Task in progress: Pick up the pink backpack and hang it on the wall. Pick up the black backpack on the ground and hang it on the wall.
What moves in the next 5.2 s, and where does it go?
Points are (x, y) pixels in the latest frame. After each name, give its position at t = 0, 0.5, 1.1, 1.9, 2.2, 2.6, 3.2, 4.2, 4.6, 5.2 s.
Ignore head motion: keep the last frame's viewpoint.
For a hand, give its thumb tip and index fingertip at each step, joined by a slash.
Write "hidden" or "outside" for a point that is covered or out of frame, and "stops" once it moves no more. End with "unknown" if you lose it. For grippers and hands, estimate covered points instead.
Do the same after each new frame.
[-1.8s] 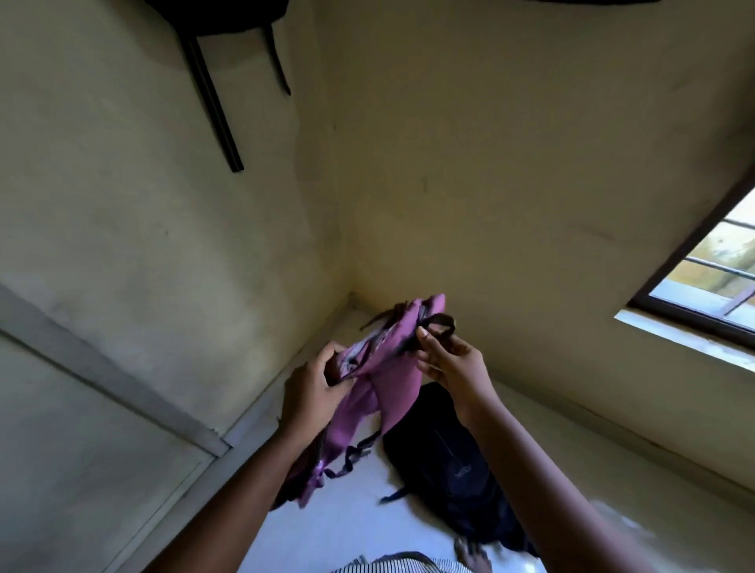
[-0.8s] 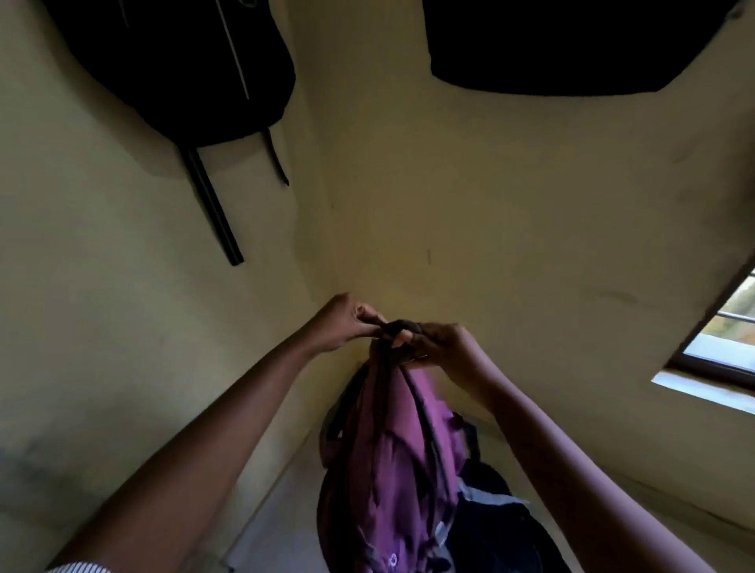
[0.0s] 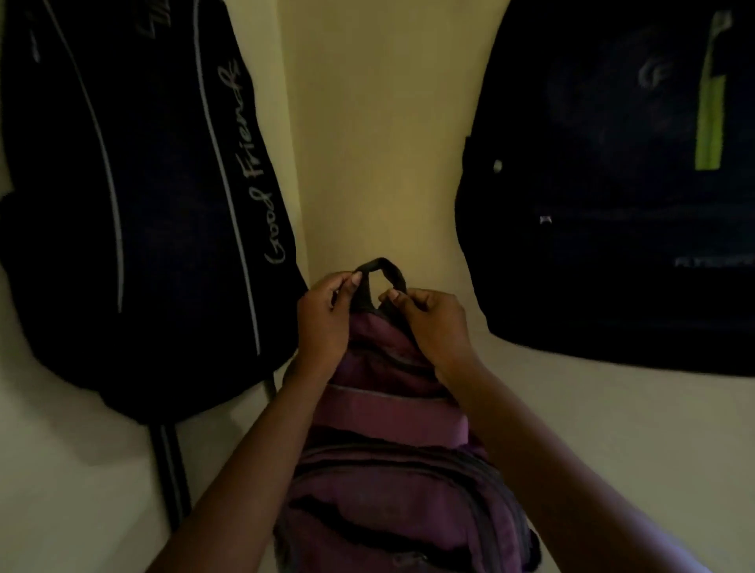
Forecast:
pink Nike backpack: (395, 484) (417, 314) (427, 165) (439, 134) (445, 148) (444, 171) (467, 291) stops
left hand: (356, 267)/(364, 269) (367, 122)/(375, 124) outside outside outside outside (387, 223)/(395, 220) outside outside outside
right hand: (391, 282)/(379, 290) (401, 131)/(397, 144) outside outside outside outside (553, 212)/(541, 233) unknown

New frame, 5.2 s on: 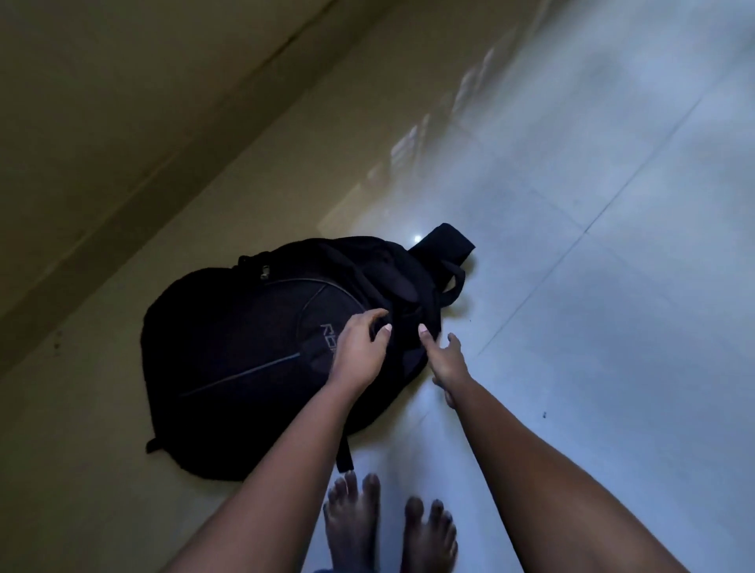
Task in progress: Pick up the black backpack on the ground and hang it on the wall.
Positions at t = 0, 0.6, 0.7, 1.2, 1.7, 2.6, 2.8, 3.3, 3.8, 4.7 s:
black backpack with small logo: (289, 348) (297, 335) (336, 364) hidden hidden hidden hidden hidden hidden hidden
left hand: (390, 328)/(387, 312) (315, 311)/(281, 289) (174, 354)/(195, 337) unknown
right hand: (419, 326)/(441, 335) (320, 421)/(308, 379) outside/(206, 507) unknown

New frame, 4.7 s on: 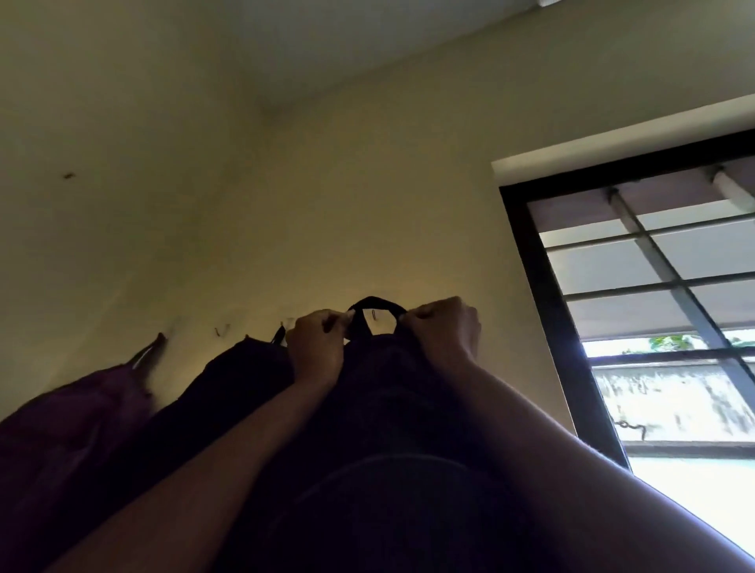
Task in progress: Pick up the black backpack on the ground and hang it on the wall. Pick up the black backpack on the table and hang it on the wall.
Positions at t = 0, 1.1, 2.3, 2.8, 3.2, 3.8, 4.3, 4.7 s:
black backpack with small logo: (389, 484) (378, 509) outside stops
left hand: (346, 304)/(346, 315) (356, 330)/(349, 334) unknown
right hand: (407, 315)/(405, 314) (395, 333)/(395, 332) unknown

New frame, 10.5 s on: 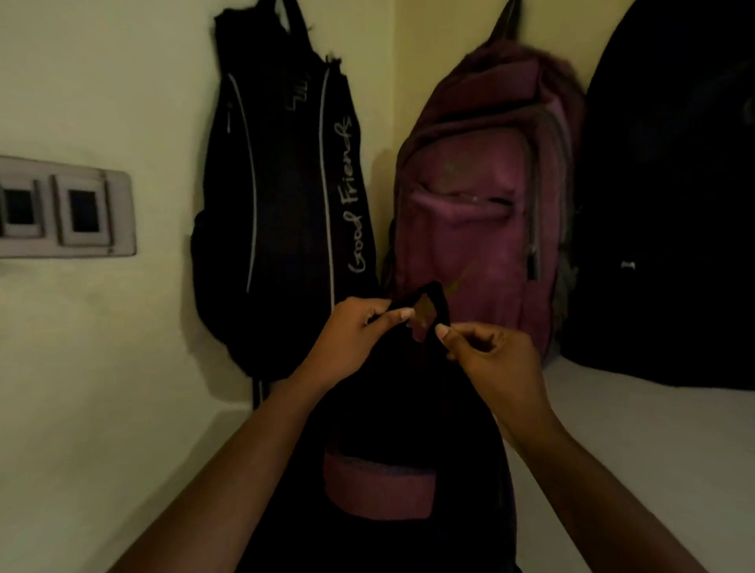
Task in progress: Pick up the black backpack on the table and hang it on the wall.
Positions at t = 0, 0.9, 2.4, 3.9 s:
black backpack with maroon handle: (383, 520) (558, 236) (612, 121) outside
left hand: (415, 304)/(396, 332) (570, 56)/(567, 82) outside outside/(627, 186)
right hand: (439, 316)/(435, 323) (619, 45)/(614, 58) outside unknown

